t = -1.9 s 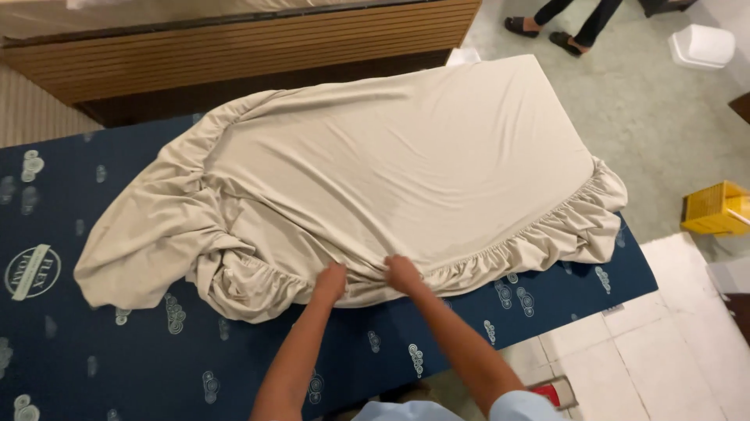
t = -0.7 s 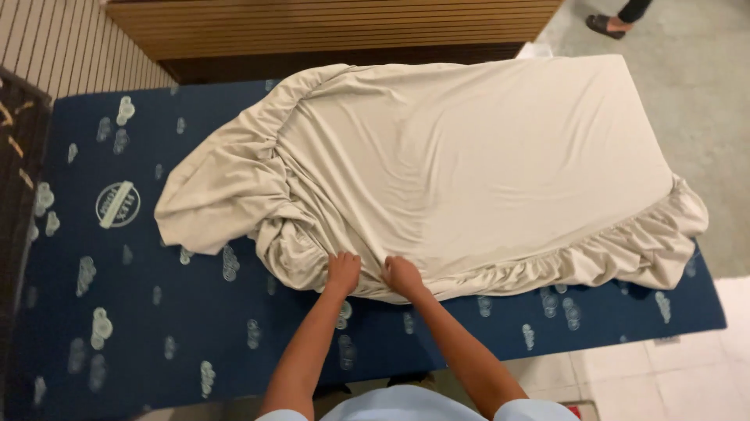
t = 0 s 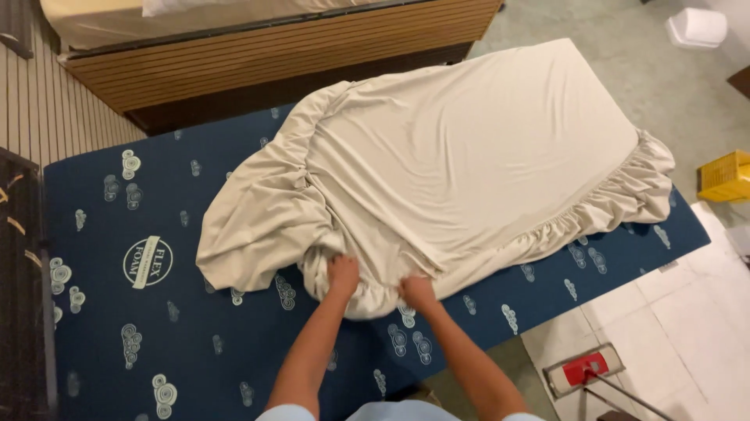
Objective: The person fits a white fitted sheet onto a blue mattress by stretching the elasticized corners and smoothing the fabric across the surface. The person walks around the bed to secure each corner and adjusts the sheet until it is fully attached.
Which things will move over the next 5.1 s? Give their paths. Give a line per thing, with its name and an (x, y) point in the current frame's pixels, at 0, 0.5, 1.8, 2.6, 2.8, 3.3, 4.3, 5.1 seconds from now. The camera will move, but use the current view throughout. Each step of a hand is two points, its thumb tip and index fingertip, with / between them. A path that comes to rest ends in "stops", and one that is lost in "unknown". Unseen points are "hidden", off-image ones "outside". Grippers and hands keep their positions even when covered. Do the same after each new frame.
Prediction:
white fitted sheet: (428, 181) (424, 182) (416, 201) (429, 200) (432, 194) (439, 187) (466, 181) (521, 169)
left hand: (361, 276)/(351, 264) (358, 283)/(370, 262) (376, 310)/(378, 303) (479, 274)/(479, 267) (508, 282)/(494, 281) (542, 265)/(523, 256) (579, 242)/(563, 225) (626, 233)/(611, 228)
right hand: (396, 288)/(403, 290) (375, 295)/(382, 265) (425, 315)/(422, 298) (515, 276)/(512, 267) (527, 271)/(524, 256) (550, 249)/(547, 245) (600, 235)/(600, 233) (637, 204)/(641, 204)

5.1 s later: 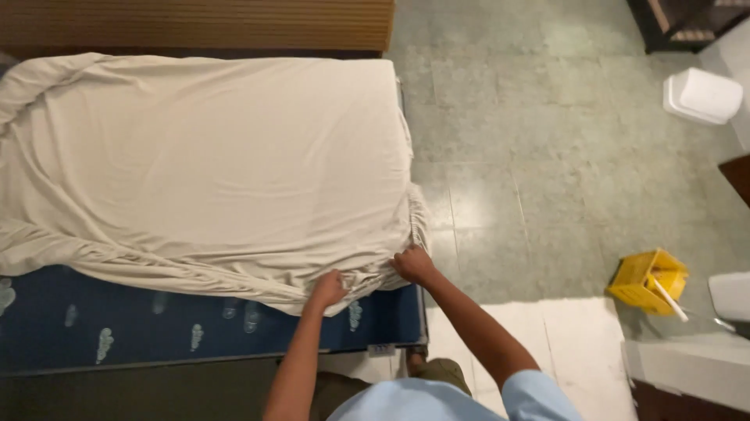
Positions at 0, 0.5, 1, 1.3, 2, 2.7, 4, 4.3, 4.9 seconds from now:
white fitted sheet: (211, 175) (211, 175) (217, 176) (219, 181) (239, 187) (241, 201) (304, 232) (297, 239) (301, 240)
left hand: (351, 290)/(344, 279) (375, 277)/(379, 268) (393, 298)/(387, 267) (404, 312)/(408, 284) (428, 327)/(421, 329) (420, 311)/(412, 313) (417, 364)/(413, 363) (413, 353)/(400, 357) (376, 378)/(372, 379)
right hand: (388, 261)/(400, 263) (399, 270)/(401, 259) (408, 260)/(402, 250) (412, 265)/(416, 247) (457, 263)/(452, 263) (438, 282)/(441, 280) (444, 345)/(443, 341) (441, 362)/(440, 356) (442, 374)/(442, 367)

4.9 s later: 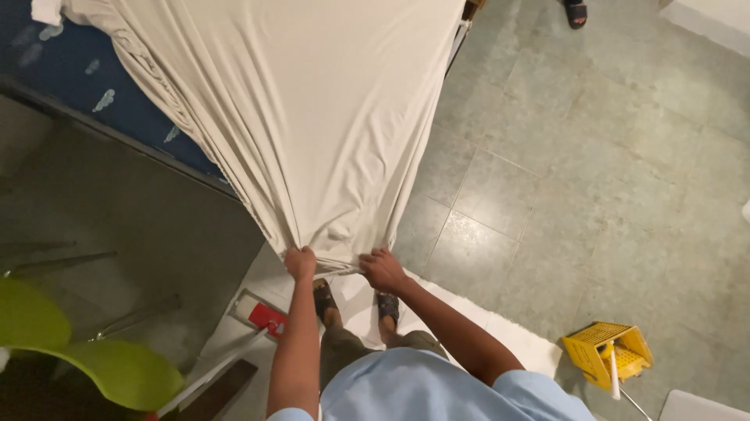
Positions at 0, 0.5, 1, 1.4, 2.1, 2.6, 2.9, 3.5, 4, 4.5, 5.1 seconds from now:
white fitted sheet: (299, 88) (297, 84) (279, 66) (274, 61) (271, 59) (271, 64) (277, 61) (277, 68) (278, 61) (271, 53) (269, 51)
left hand: (303, 247)/(301, 250) (314, 210)/(296, 226) (262, 231)/(264, 235) (291, 225)/(290, 228) (309, 216)/(312, 229) (316, 226)/(315, 225) (303, 238)/(299, 237) (320, 237)/(312, 244) (318, 225)/(301, 220) (310, 228)/(306, 232) (335, 225)/(335, 238)
right hand: (359, 274)/(362, 269) (370, 279)/(376, 278) (348, 281)/(352, 271) (363, 290)/(369, 278) (354, 252)/(359, 251) (353, 250)/(361, 247) (350, 254)/(357, 263) (352, 260)/(356, 267) (346, 269)/(349, 267) (351, 250)/(353, 253) (357, 229)/(360, 241)

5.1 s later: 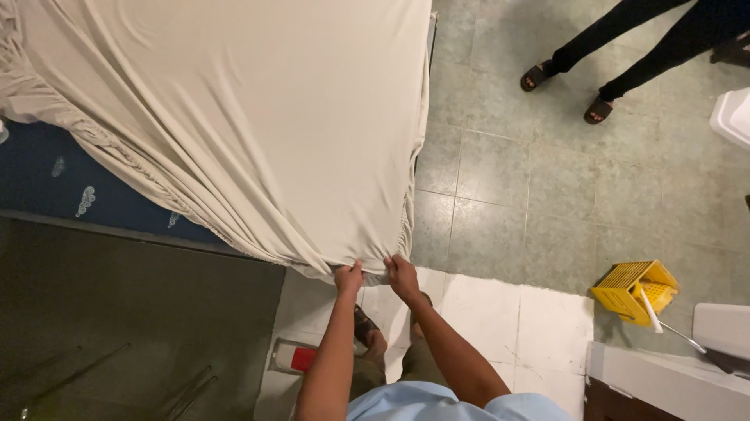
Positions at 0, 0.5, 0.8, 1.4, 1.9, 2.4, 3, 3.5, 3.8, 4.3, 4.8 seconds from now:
white fitted sheet: (246, 105) (243, 107) (265, 120) (235, 100) (191, 83) (164, 87) (110, 80) (121, 73) (101, 78) (87, 80) (89, 74)
left hand: (362, 259)/(365, 271) (368, 265)/(368, 279) (346, 278)/(345, 291) (213, 286)/(220, 297) (163, 225)/(166, 214) (75, 186)/(73, 186) outside (11, 170)/(24, 160) outside outside outside
right hand: (385, 256)/(390, 267) (393, 263)/(397, 273) (382, 280)/(392, 286) (245, 263)/(253, 265) (198, 222)/(207, 216) (135, 224)/(137, 194) (69, 195)/(66, 177) (84, 206)/(77, 194) outside outside/(0, 231) (25, 192)/(15, 206)

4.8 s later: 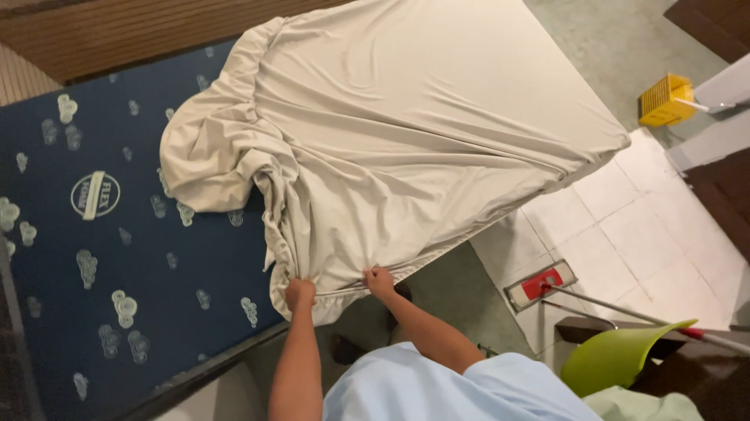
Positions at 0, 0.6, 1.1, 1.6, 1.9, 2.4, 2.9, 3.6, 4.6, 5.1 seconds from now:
white fitted sheet: (381, 134) (369, 129) (377, 134) (383, 134) (386, 134) (385, 132) (384, 130) (373, 143) (364, 153) (367, 164)
left hand: (306, 277)/(306, 286) (295, 290)/(284, 293) (355, 250)/(345, 235) (330, 245)/(314, 246) (331, 248)/(327, 253) (365, 252)/(363, 252) (341, 292)/(342, 254) (335, 289)/(322, 278) (287, 274)/(285, 275) (242, 351)/(225, 356)
right hand: (364, 267)/(368, 280) (367, 251)/(373, 260) (373, 304)/(368, 307) (423, 238)/(418, 250) (420, 273)/(419, 284) (431, 238)/(428, 249) (424, 248)/(436, 253) (354, 314)/(359, 305) (332, 290)/(342, 289) (287, 376)/(286, 369)

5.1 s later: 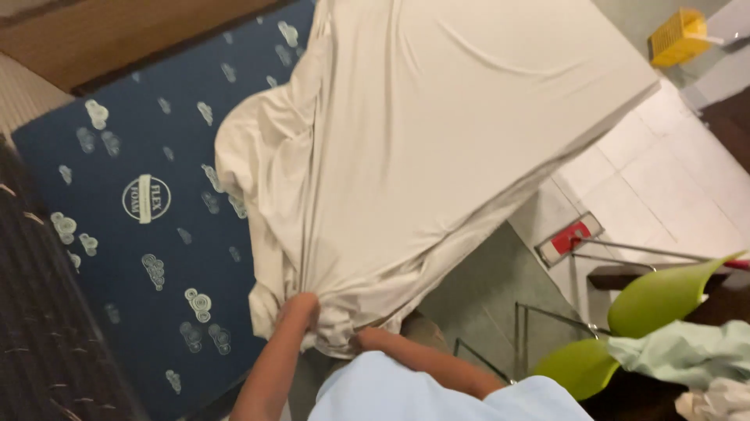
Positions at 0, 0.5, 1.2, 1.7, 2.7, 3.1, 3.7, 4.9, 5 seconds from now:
white fitted sheet: (404, 140) (407, 132) (409, 135) (391, 133) (368, 155) (373, 157) (368, 160) (348, 162) (338, 164)
left hand: (312, 333)/(296, 339) (345, 260)/(345, 253) (260, 311)/(237, 318) (245, 307)/(233, 320) (213, 347)/(212, 359) (190, 320)/(187, 322) (213, 357)/(211, 358) (204, 370)/(214, 365) (186, 373)/(209, 371)
right hand: (352, 352)/(349, 347) (353, 303)/(356, 303) (366, 332)/(359, 318) (363, 315)/(368, 316) (315, 326)/(312, 327) (366, 354)/(335, 346) (296, 305)/(291, 300) (233, 328)/(227, 316) (192, 321)/(195, 309)

